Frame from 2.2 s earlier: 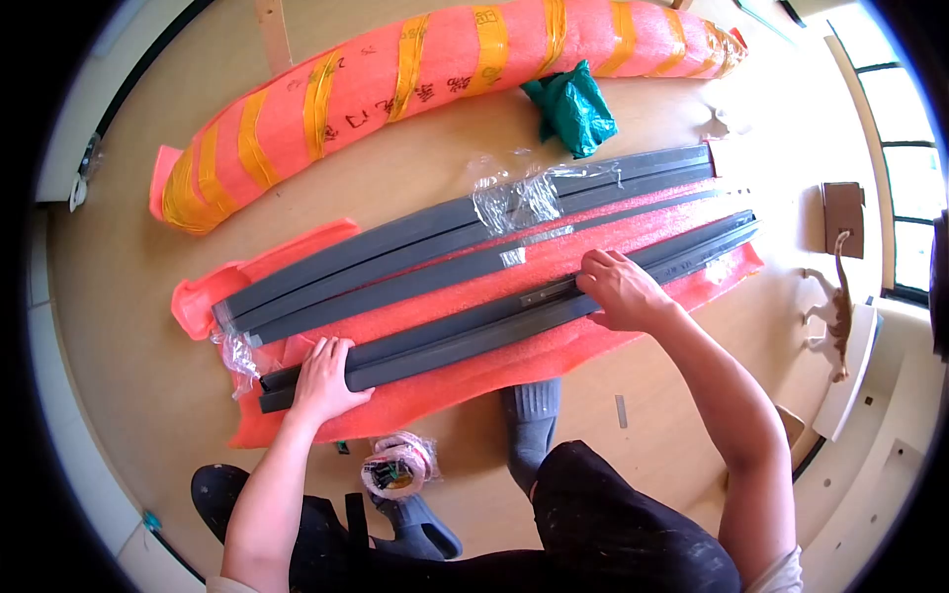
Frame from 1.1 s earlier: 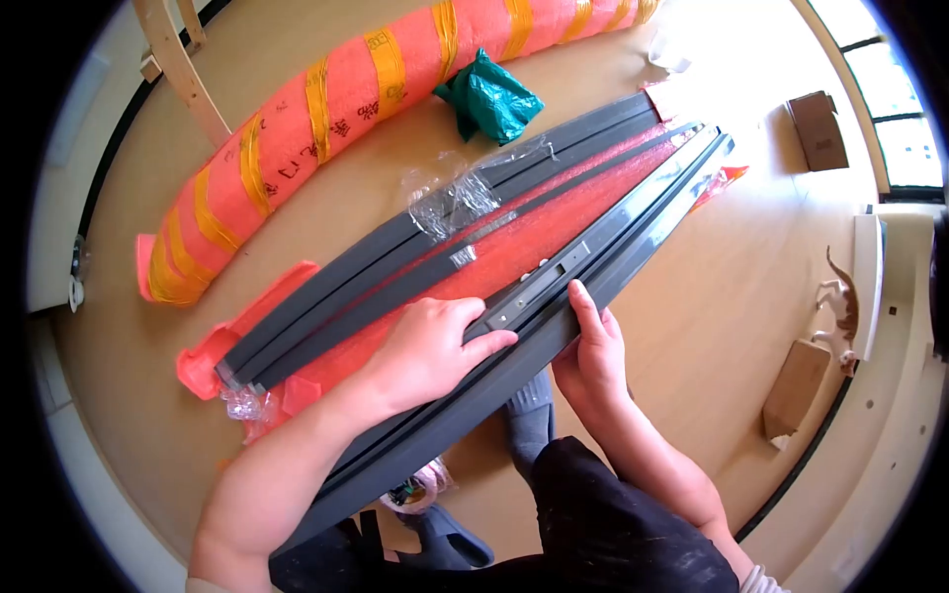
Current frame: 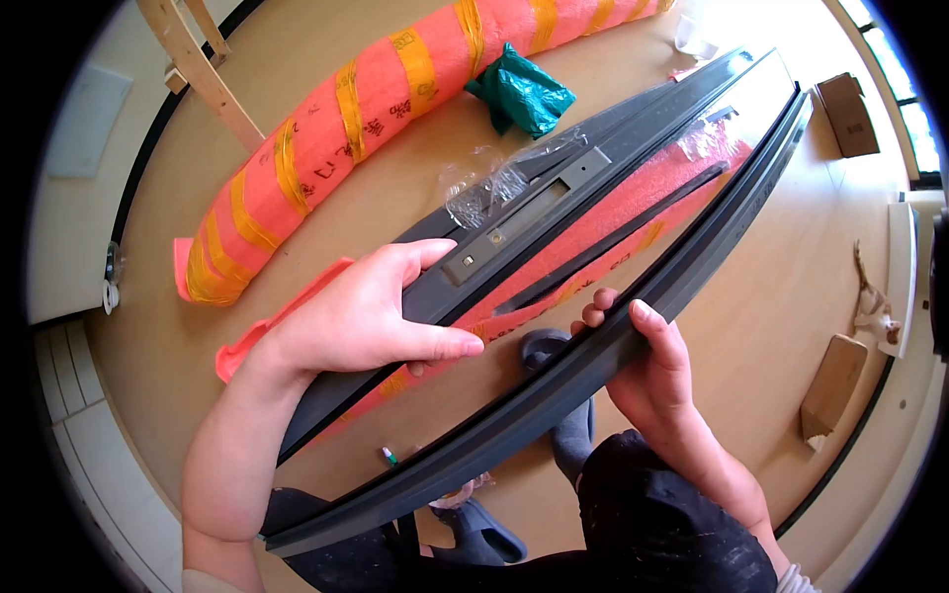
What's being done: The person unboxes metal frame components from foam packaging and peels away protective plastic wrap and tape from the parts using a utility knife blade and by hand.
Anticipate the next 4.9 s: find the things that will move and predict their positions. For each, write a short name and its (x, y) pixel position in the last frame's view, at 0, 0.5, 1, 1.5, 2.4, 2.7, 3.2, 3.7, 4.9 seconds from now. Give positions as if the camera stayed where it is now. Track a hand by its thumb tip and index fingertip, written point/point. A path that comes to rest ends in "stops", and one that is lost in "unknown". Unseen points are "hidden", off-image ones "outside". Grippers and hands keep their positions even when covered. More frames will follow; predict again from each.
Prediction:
dark grey metal frame profile with latch plate: (512, 227) (506, 226) (489, 214) (527, 192) (566, 128) (567, 145) (565, 257) (565, 290) (557, 278)
long dark grey metal frame profile: (581, 368) (575, 364) (566, 346) (559, 247) (579, 172) (580, 183) (570, 287) (567, 316) (562, 297)
opened pink foam packaging sheet: (541, 267) (541, 267) (541, 267) (541, 267) (541, 267) (506, 305) (500, 270) (509, 278) (509, 278)
left hand: (480, 351)/(484, 288) (457, 349)/(458, 288) (463, 304)/(450, 281) (493, 276)/(468, 251) (488, 425)/(487, 371) (469, 421)/(484, 378) (502, 432)/(496, 385) (474, 404)/(468, 398) (491, 296)/(485, 281)
right hand: (645, 303)/(604, 297) (640, 302)/(600, 300) (613, 294)/(574, 279) (603, 187)/(566, 171) (607, 111)/(578, 109) (598, 147)/(578, 135) (597, 257)/(587, 243) (590, 287)/(577, 278) (616, 318)/(609, 310)

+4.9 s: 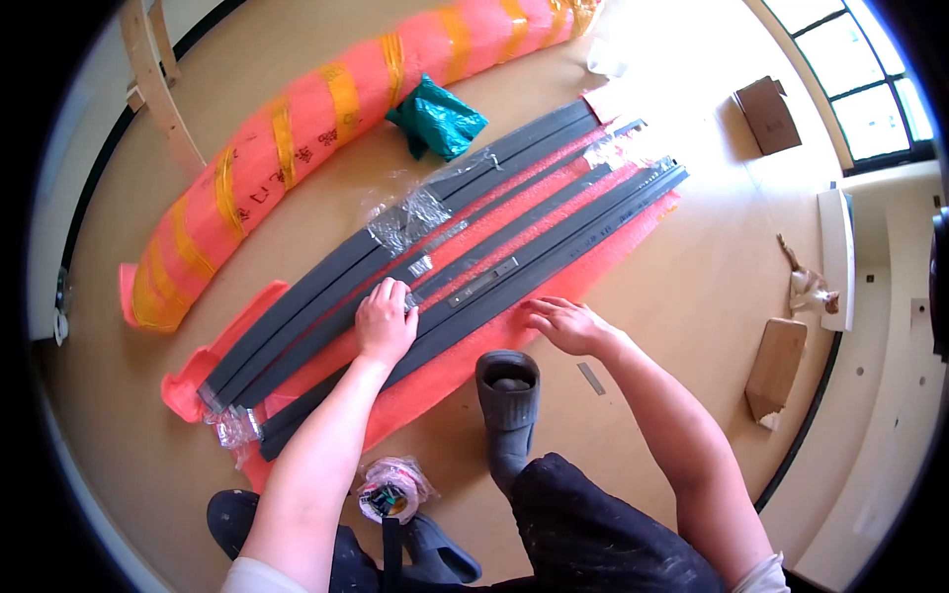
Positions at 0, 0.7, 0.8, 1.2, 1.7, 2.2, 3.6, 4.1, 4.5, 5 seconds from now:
short dark grey metal strip: (516, 225) (503, 258) (509, 256) (550, 255) (535, 293) (567, 264) (392, 398) (418, 437) (399, 465) (341, 484)
small clear plastic wrap sleeve: (409, 299) (426, 357) (414, 365) (406, 373) (406, 412) hidden hidden hidden hidden hidden
small clear plastic wrap sleeve: hidden hidden hidden hidden hidden hidden (515, 301) (549, 333) (613, 344) (587, 417)
left hand: (412, 309)/(406, 294) (398, 365)/(394, 351) (399, 377)/(398, 365) (396, 376)/(383, 396) (381, 411)/(389, 435) (332, 371)/(332, 385) (340, 471)/(319, 489) (356, 513)/(339, 519) (305, 493)/(300, 450) (238, 455)/(264, 433)
right hand: (532, 320)/(526, 315) (489, 263)/(473, 272) (489, 263)/(474, 271) (502, 274)/(485, 280) (518, 270)/(505, 294) (537, 248)/(525, 269) (518, 269)/(535, 291) (561, 294)/(569, 316) (625, 299)/(602, 332) (615, 457)/(577, 425)

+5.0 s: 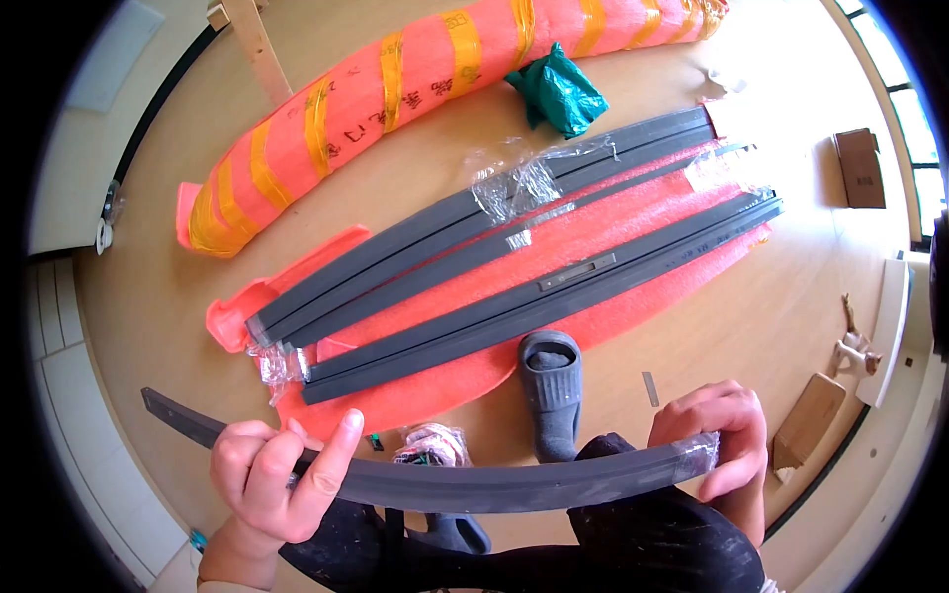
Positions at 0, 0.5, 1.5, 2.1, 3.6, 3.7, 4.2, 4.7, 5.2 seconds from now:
short dark grey metal strip: (437, 489) (514, 400) (563, 417) (559, 422) (456, 475) (454, 475) (426, 481) (460, 451) (548, 403)
small clear plastic wrap sleeve: (695, 455) (654, 262) (695, 284) (699, 301) (600, 430) (596, 434) (666, 370) hidden hidden
left hand: (304, 431)/(348, 419) (441, 508)/(440, 522) (470, 535)/(466, 530) (472, 509)/(461, 491) (406, 496)/(368, 471) (398, 501)/(362, 476) (386, 504)/(341, 483) (435, 467)/(390, 448) (387, 468)/(404, 484)
right hand: (714, 499)/(679, 458) (570, 465)/(553, 421) (588, 449)/(577, 414) (585, 430)/(567, 407) (621, 397)/(623, 425) (619, 405)/(622, 432) (691, 335)/(686, 374) (608, 426)/(565, 372) (755, 260)/(729, 274)

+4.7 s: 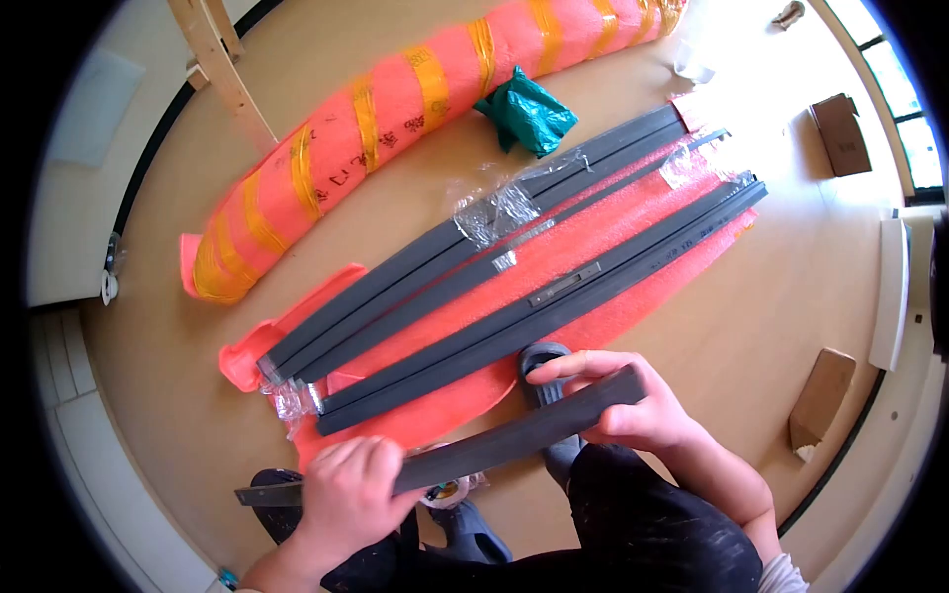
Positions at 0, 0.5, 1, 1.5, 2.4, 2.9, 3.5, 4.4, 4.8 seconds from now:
short dark grey metal strip: (452, 460) (540, 407) (604, 389) (636, 397) (663, 302) (611, 334) (593, 321) (510, 305) (483, 303)
left hand: (436, 478)/(394, 464) (390, 479)/(409, 495) (379, 502)/(444, 499) (469, 540)/(468, 534) (461, 299)/(469, 311) (430, 343)/(440, 350) (417, 384)/(425, 402) (388, 369)/(377, 354) (373, 375)/(361, 360)
right hand: (576, 428)/(539, 383) (729, 251)/(703, 269) (719, 261)/(698, 265) (694, 290)/(680, 297) (811, 274)/(795, 251) (776, 312)/(869, 269) (760, 297)/(825, 233) (635, 250)/(640, 235) (605, 237)/(608, 228)

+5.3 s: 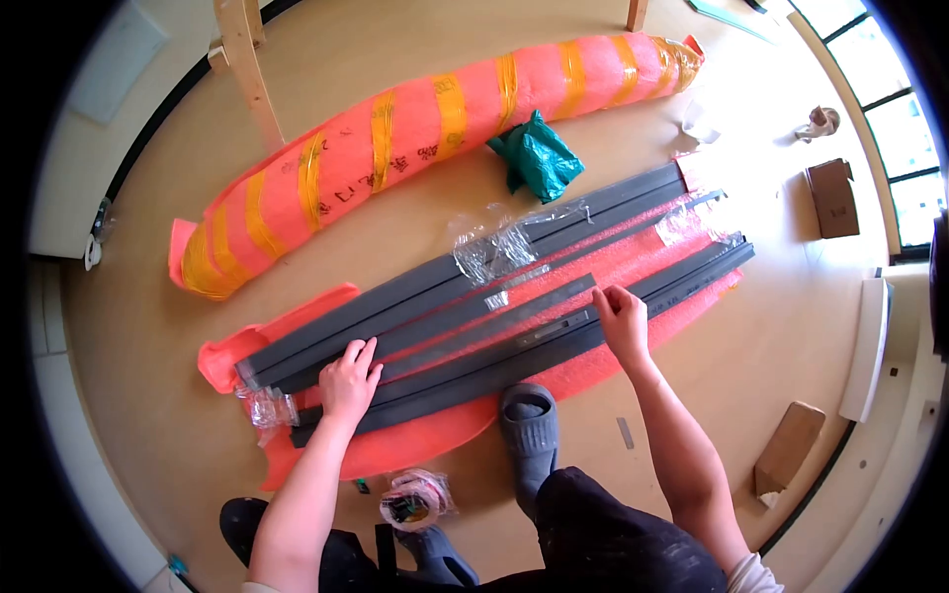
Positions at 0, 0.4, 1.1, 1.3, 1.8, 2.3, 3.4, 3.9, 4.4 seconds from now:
utility knife blade: (626, 433) (626, 433) (628, 428) (671, 403) (703, 383) stops
clear plastic bags of hardware: (415, 500) (415, 500) (378, 515) (362, 518) (325, 523) (294, 525) stops
small green glue tube: (362, 485) (362, 485) (305, 494) (294, 495) (259, 442) stops
left hand: (377, 365)/(371, 342) (385, 359)/(378, 336) (384, 495)/(383, 486) (319, 495)/(317, 486) (376, 489)/(372, 484) (354, 507)/(366, 488) unknown
right hand: (597, 292)/(601, 299) (600, 338)/(603, 344) (631, 443)/(639, 443) (665, 418)/(670, 424) (674, 470)/(699, 462) (706, 482)/(727, 477) (726, 459)/(732, 451) outside (558, 539)/(546, 534)

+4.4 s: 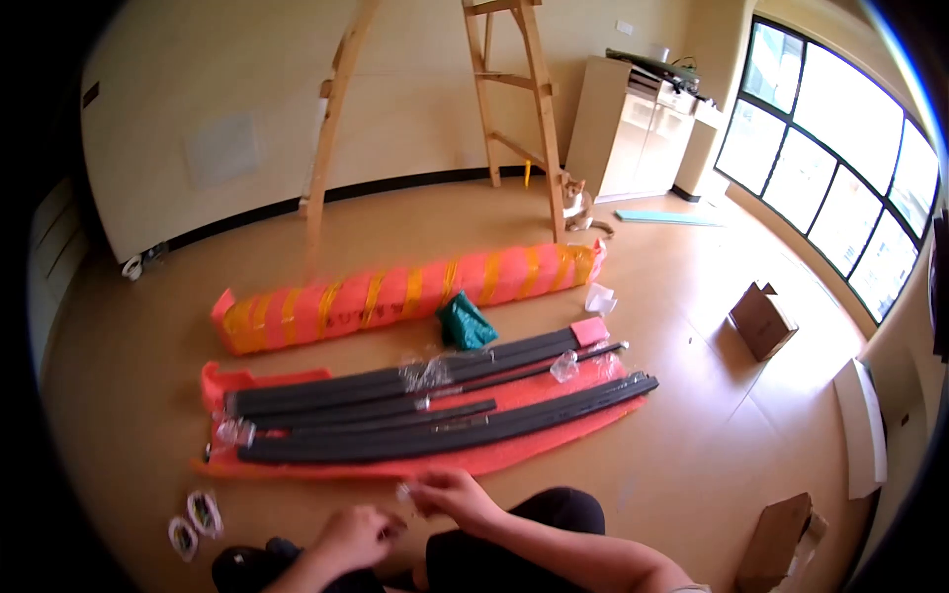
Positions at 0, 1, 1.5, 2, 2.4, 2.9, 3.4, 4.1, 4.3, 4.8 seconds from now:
long dark grey metal frame profile: (455, 439) (455, 439) (455, 439) (455, 439) (453, 451) (437, 456) stops
opened pink foam packaging sheet: (427, 423) (427, 423) (427, 423) (428, 428) (413, 441) (397, 423) stops
short dark grey metal strip: (400, 420) (400, 420) (400, 420) (400, 420) (397, 437) stops
short dark grey metal strip: (344, 414) (344, 414) (344, 414) (344, 414) (341, 432) (337, 430) (337, 430) (341, 436) (347, 427) (343, 548)
long thin dark metal strip: (457, 390) (457, 390) (457, 390) (457, 390) (462, 399) (450, 401) (450, 401) (416, 425) (428, 416) (431, 513)
left hand: (398, 535)/(400, 529) (390, 506)/(388, 494) (369, 507)/(369, 472) (353, 494)/(358, 491) (364, 509)/(365, 511) (301, 439)/(296, 430) (318, 434)/(318, 429) (333, 443)/(325, 430) (334, 432)/(326, 425) (298, 545)/(280, 512)
right hand: (413, 489)/(406, 491) (416, 501)/(413, 501) (420, 494)/(413, 471) (435, 484)/(437, 483) (439, 501)/(443, 499) (471, 402)/(471, 398) (427, 414)/(418, 405) (431, 419)/(429, 408) (438, 409)/(444, 401) (460, 505)/(464, 505)

